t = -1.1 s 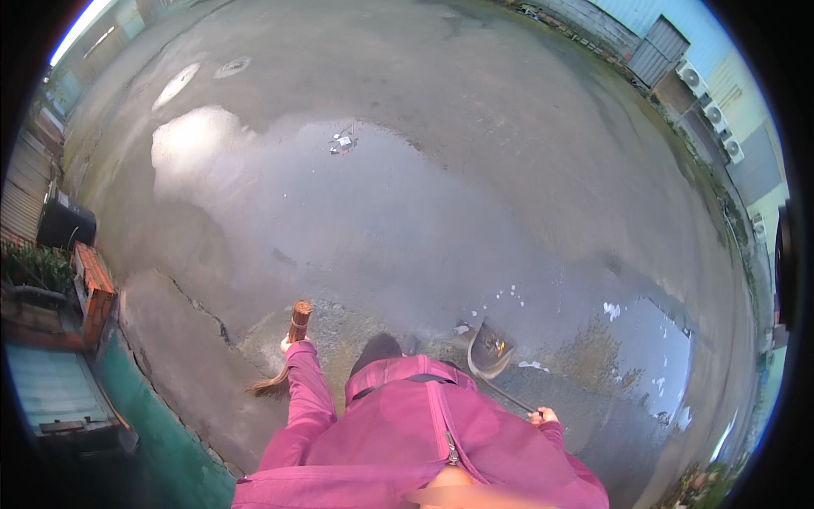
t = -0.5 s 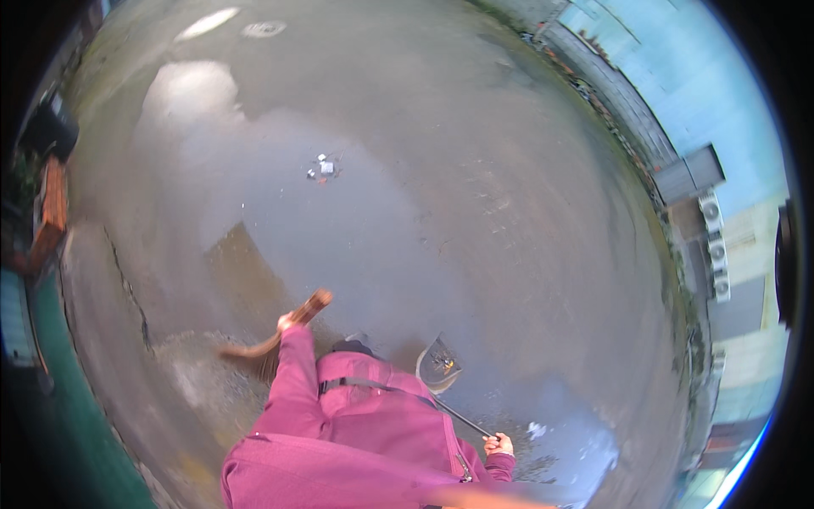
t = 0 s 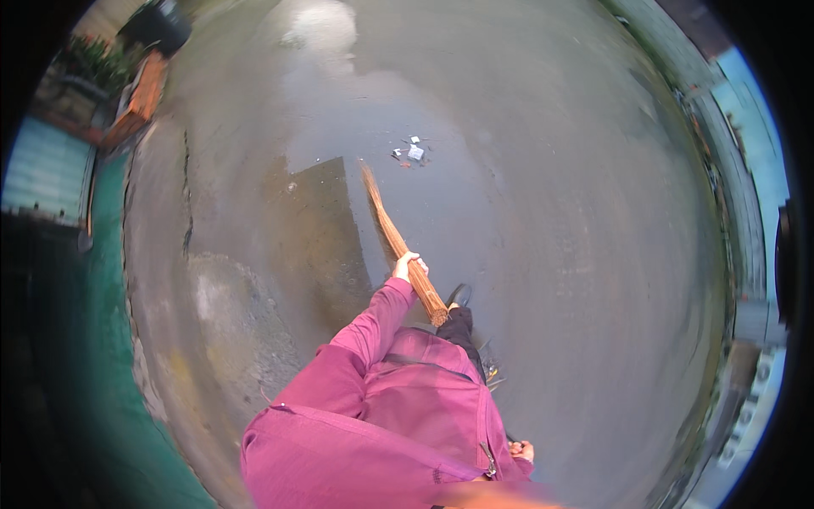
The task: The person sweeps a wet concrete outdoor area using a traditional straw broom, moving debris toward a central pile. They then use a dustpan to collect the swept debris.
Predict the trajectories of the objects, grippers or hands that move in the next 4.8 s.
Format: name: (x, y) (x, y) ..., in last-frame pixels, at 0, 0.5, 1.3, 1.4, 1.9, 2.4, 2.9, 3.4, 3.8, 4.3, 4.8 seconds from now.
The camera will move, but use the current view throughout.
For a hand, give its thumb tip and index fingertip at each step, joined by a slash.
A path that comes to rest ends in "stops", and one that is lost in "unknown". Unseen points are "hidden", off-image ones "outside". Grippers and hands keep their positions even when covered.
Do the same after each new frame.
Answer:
straw broom: (393, 238) (365, 252) (446, 155) (452, 154) (458, 138) (490, 138) (487, 127) (520, 126) (497, 116) (511, 124) (515, 121)
long-handled gray dustpan: (491, 375) (548, 289) (505, 129) (501, 126) (493, 106) (491, 105) (497, 96) (496, 94) (505, 97) (523, 100) (527, 92)
square blue-gray wrapper: (416, 153) (416, 153) (416, 153) (416, 153) (416, 153) hidden hidden hidden (511, 98) (524, 101) (529, 95)
small white paper scrap: (415, 140) (415, 140) (415, 140) (415, 140) (415, 140) (440, 122) (469, 103) (472, 105) (472, 105) (495, 104) (517, 109)
left hand: (412, 252)/(412, 258) (394, 256)/(394, 259) (473, 161)/(460, 169) (483, 161)/(465, 170) (490, 150)/(471, 156) (528, 150)/(507, 158) (519, 148)/(496, 152) (544, 143)/(527, 147) (524, 136)/(501, 138) (531, 141)/(512, 142) (535, 137)/(520, 139)
right hand: (522, 439)/(513, 442) (593, 333)/(593, 336) (599, 146)/(601, 149) (596, 139)/(598, 143) (554, 95)/(557, 99) (542, 91)/(548, 96) (537, 92)/(541, 96) (536, 93)/(539, 97) (553, 94)/(557, 98) (564, 106)/(568, 112) (560, 102)/(563, 108)

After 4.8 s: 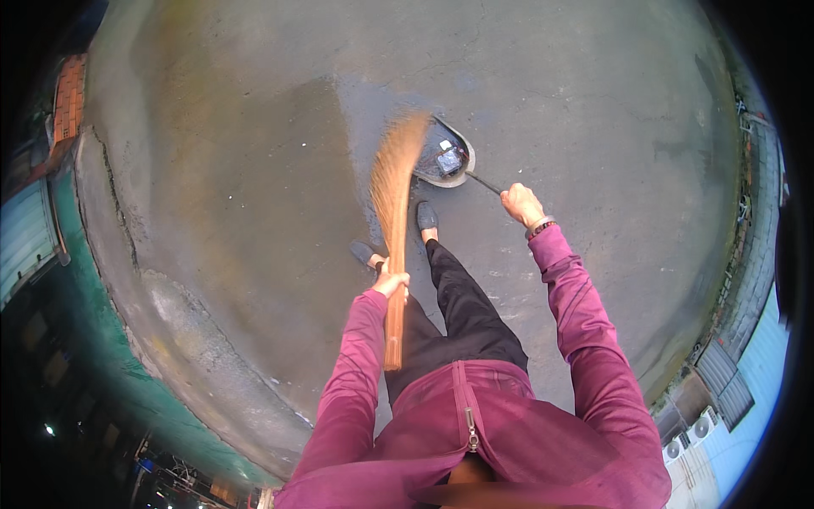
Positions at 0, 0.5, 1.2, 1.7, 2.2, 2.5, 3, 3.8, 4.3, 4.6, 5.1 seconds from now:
straw broom: (396, 223) (343, 191) (441, 232) (344, 304) (356, 323) (402, 286) (399, 239) (326, 242) (375, 261) (426, 322) (509, 405)
long-handled gray dustpan: (444, 154) (456, 157) (483, 181) (475, 196) (467, 211) (468, 206) (481, 189) (470, 191) (472, 200) (476, 205) (493, 237)
square blue-gray wrapper: (448, 162) (455, 165) (482, 183) (482, 184) (480, 190) (482, 194) (488, 186) (487, 187) (488, 189) (489, 184) (450, 198)
small white paper scrap: (445, 145) (458, 148) (483, 168) (481, 176) (474, 180) (475, 183) (488, 174) (483, 174) (485, 176) (485, 174) hidden
left hand: (405, 280)/(395, 258) (353, 251)/(330, 222) (446, 297)/(430, 266) (372, 329)/(369, 330) (385, 333)/(385, 336) (436, 310)/(412, 305) (424, 288)/(398, 264) (361, 271)/(335, 264) (397, 298)/(373, 274) (464, 350)/(435, 335) (520, 390)/(522, 388)
right hand: (506, 195)/(512, 199) (551, 218)/(553, 226) (564, 235)/(565, 242) (554, 227)/(558, 231) (567, 221)/(573, 231) (587, 216)/(592, 223) (560, 222)/(564, 229) (562, 221)/(569, 231) (562, 209)/(567, 217) (548, 192)/(555, 197) (506, 203)/(511, 198)

